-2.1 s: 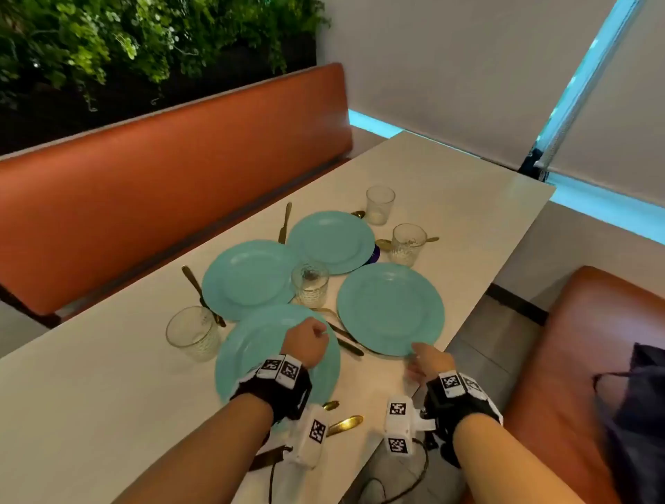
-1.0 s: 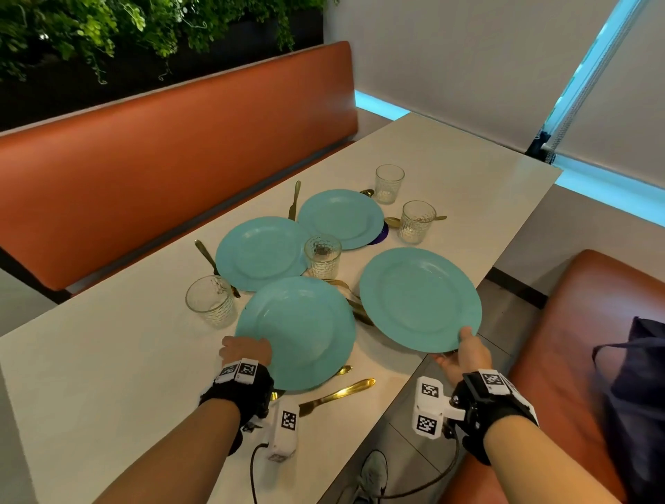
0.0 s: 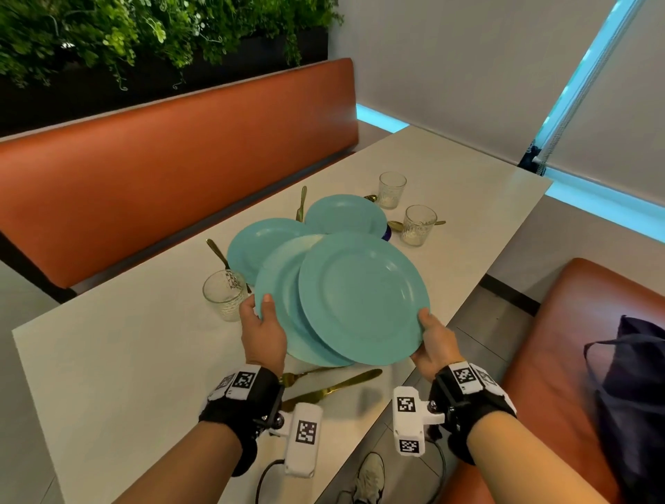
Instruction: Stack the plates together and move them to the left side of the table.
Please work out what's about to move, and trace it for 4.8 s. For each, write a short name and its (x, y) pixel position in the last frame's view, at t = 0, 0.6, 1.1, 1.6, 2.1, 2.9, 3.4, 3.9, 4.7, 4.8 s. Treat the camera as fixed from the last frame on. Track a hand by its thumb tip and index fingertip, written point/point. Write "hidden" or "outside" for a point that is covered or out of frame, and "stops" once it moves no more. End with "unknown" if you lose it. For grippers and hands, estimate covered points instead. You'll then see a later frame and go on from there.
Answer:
teal plate: (364, 298) (345, 237) (301, 202) (307, 205) (322, 192) (347, 206) (358, 209) (360, 216) (353, 215) (354, 213)
teal plate: (345, 218) (345, 218) (345, 218) (365, 201) (380, 161) hidden hidden hidden hidden hidden
teal plate: (265, 249) (265, 249) (265, 249) (265, 249) (265, 249) (265, 249) (265, 249) (268, 241) (264, 210) (270, 209)
left hand: (264, 293)/(261, 291) (285, 221)/(297, 219) (262, 199)/(261, 202) (268, 200)/(267, 201) (274, 187)/(276, 191) (286, 196)/(288, 204) (287, 270)/(272, 283) (273, 271)/(280, 273) (248, 221)/(244, 215) (247, 218)/(245, 212)
right hand: (420, 309)/(406, 307) (394, 227)/(389, 229) (377, 236)/(375, 241) (371, 226)/(366, 231) (400, 187)/(396, 186) (381, 193)/(383, 192) (392, 195)/(396, 196) (394, 203)/(398, 202) stops

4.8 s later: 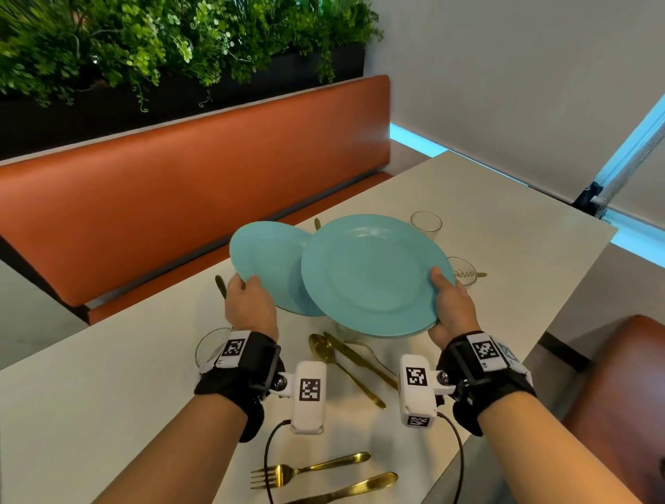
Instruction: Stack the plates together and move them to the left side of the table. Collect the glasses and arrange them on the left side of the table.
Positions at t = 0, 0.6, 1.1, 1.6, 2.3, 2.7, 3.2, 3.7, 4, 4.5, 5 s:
teal plate: (377, 274) (399, 297) (381, 338) (196, 322) (123, 394) (123, 389) (119, 379) (115, 377) stops
teal plate: (279, 267) (319, 305) hidden hidden hidden hidden hidden hidden hidden hidden hidden
left hand: (250, 278)/(250, 267) (309, 295)/(324, 296) (301, 319)/(311, 317) (94, 354)/(97, 351) (13, 439)/(18, 441) (25, 441)/(21, 438) (29, 447)/(30, 440) (45, 423)/(15, 414) (114, 375)/(93, 359) (245, 382)/(194, 369) (249, 366)/(211, 353)
right hand: (428, 270)/(429, 267) (460, 297)/(459, 294) (440, 351)/(436, 337) (233, 316)/(235, 301) (130, 384)/(159, 358) (123, 382)/(157, 356) (119, 374)/(165, 346) (127, 395)/(158, 352) (179, 392)/(176, 380) (347, 343)/(381, 329) (328, 334)/(366, 310)

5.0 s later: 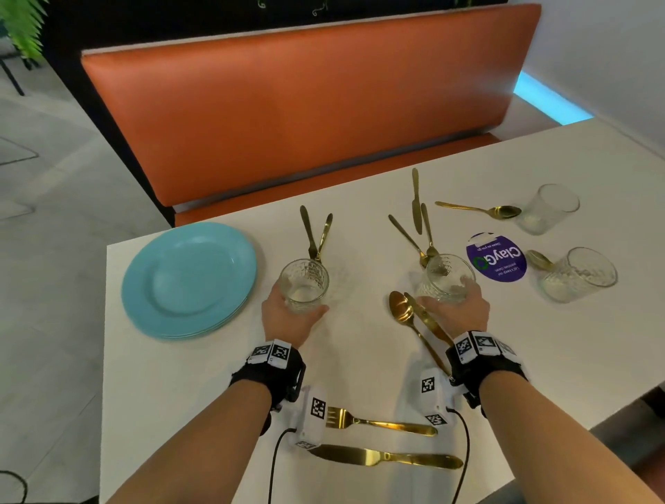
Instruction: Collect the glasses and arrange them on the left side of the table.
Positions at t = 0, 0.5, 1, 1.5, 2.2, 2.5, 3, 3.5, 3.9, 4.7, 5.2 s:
clear textured glass: (303, 286) (281, 303) (182, 360) (160, 372) (173, 355) (172, 354) (161, 361) stops
clear textured glass: (448, 280) (441, 264) (339, 308) (260, 347) (229, 344) (224, 344) stops
clear textured glass: (577, 274) (577, 274) (577, 274) (577, 274) (577, 274) (577, 274) (577, 274) (577, 274) (577, 274) (588, 281) (608, 274)
left hand: (326, 305)/(290, 281) (307, 319)/(269, 295) (219, 372)/(175, 356) (192, 385)/(150, 365) (202, 373)/(161, 350) (202, 373)/(161, 350) (215, 360)/(117, 332) (405, 292)/(391, 256) (502, 240)/(480, 215) (564, 229)/(525, 197) (572, 225)/(539, 196)
right hand: (413, 296)/(458, 282) (412, 287)/(441, 267) (315, 336)/(344, 300) (244, 381)/(274, 337) (219, 373)/(251, 330) (214, 375)/(248, 327) (253, 368)/(287, 305) (494, 310)/(523, 301) (557, 291)/(604, 291) (565, 289)/(597, 277) (580, 285)/(612, 273)

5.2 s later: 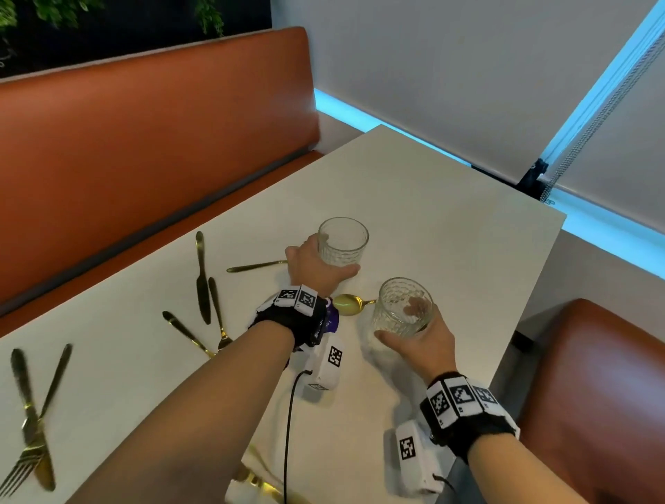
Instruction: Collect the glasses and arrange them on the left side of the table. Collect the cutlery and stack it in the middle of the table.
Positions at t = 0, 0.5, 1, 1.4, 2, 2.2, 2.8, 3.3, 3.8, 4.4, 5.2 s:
clear textured glass: (342, 243) (210, 379) outside outside outside outside outside hidden hidden hidden hidden
clear textured glass: (402, 308) (322, 398) outside outside outside outside outside outside outside hidden hidden
gold fork: (42, 416) (42, 416) (42, 416) (42, 416) (42, 416) (42, 416) (42, 416) (42, 416) (42, 416) (52, 368) (131, 378)
left hand: (356, 263)/(322, 237) (241, 427)/(190, 358) outside outside outside outside outside unknown
right hand: (378, 334)/(407, 304) (283, 456)/(329, 388) outside outside outside outside outside outside outside (197, 400)/(196, 387) (170, 362)/(172, 343)

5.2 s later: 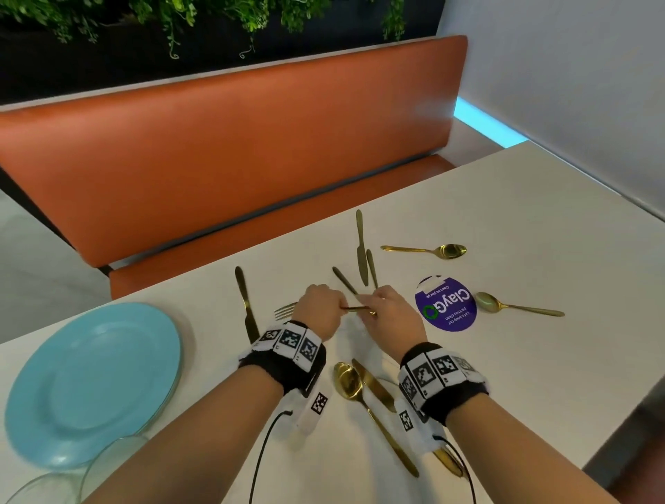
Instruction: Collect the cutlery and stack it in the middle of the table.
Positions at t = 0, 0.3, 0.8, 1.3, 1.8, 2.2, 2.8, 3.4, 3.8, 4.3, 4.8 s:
gold fork: (322, 309) (340, 295) (363, 281) (356, 280) (366, 274) (370, 271) (347, 261) (336, 258) (338, 258) (343, 258) (325, 264)
gold spoon: (516, 307) (516, 307) (516, 307) (515, 306) (482, 308) (387, 290) (353, 265) (343, 259) (343, 261) hidden hidden
gold spoon: (427, 249) (427, 249) (427, 249) (427, 249) (427, 249) (427, 249) (427, 249) (425, 254) (426, 269) (356, 284) (331, 271)
left hand: (339, 299)/(344, 301) (360, 303)/(361, 299) (365, 293)/(370, 300) (354, 284)/(354, 291) (360, 282)/(365, 288) (368, 284)/(373, 290) (345, 274)/(354, 283) (332, 271)/(338, 277) (337, 272)/(343, 280) (347, 277)/(356, 289) (331, 276)/(336, 288)
right hand: (362, 305)/(358, 291) (371, 319)/(370, 326) (371, 320)/(369, 330) (509, 314)/(505, 306) (482, 311)/(483, 316) (382, 290)/(386, 295) (398, 263)/(402, 269) (422, 262)/(427, 261) (423, 268)/(428, 272) (349, 289)/(365, 298) (378, 270)/(378, 274)

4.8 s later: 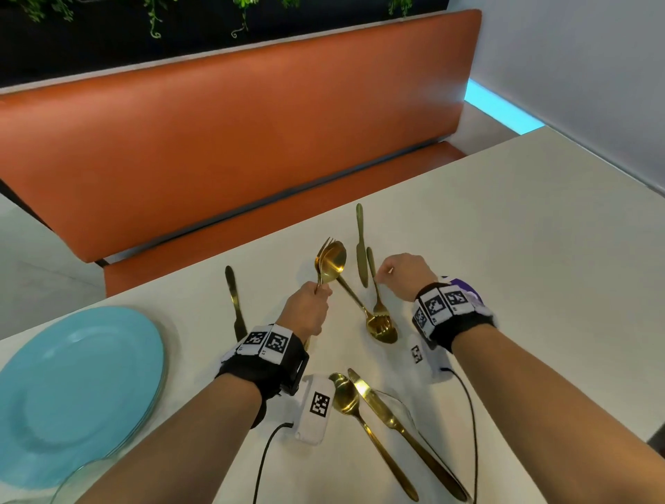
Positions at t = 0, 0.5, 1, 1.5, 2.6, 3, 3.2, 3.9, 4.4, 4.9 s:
gold fork: (319, 266) (320, 265) (319, 263) (320, 259) (321, 271) (339, 268) (340, 290) (346, 380) (308, 395) (294, 397)
gold fork: (376, 291) (389, 289) (400, 292) (381, 265) (331, 273) (353, 273) hidden hidden hidden hidden
gold spoon: (364, 309) (364, 309) (364, 309) (364, 309) (358, 303) (354, 330) (354, 340) (358, 383) (318, 392) (302, 394)
gold spoon: (369, 430) (369, 430) (369, 430) (369, 430) (369, 430) (369, 430) (369, 430) (369, 430) (363, 415) (369, 419)
left hand: (325, 279)/(332, 292) (324, 282)/(330, 289) (324, 280)/(330, 291) (331, 274)/(336, 287) (327, 283)/(330, 295) (343, 284)/(343, 296) (353, 323)/(359, 333) (353, 396)/(349, 423) (311, 421)/(319, 423) (303, 425)/(312, 433)
right hand: (378, 271)/(378, 275) (390, 295)/(389, 297) (400, 288)/(397, 288) (374, 270)/(379, 269) (361, 306)/(370, 298) (363, 315)/(362, 317) (360, 319)/(360, 320) (366, 392)/(356, 388) (381, 444)/(376, 429) (377, 438)/(382, 441)

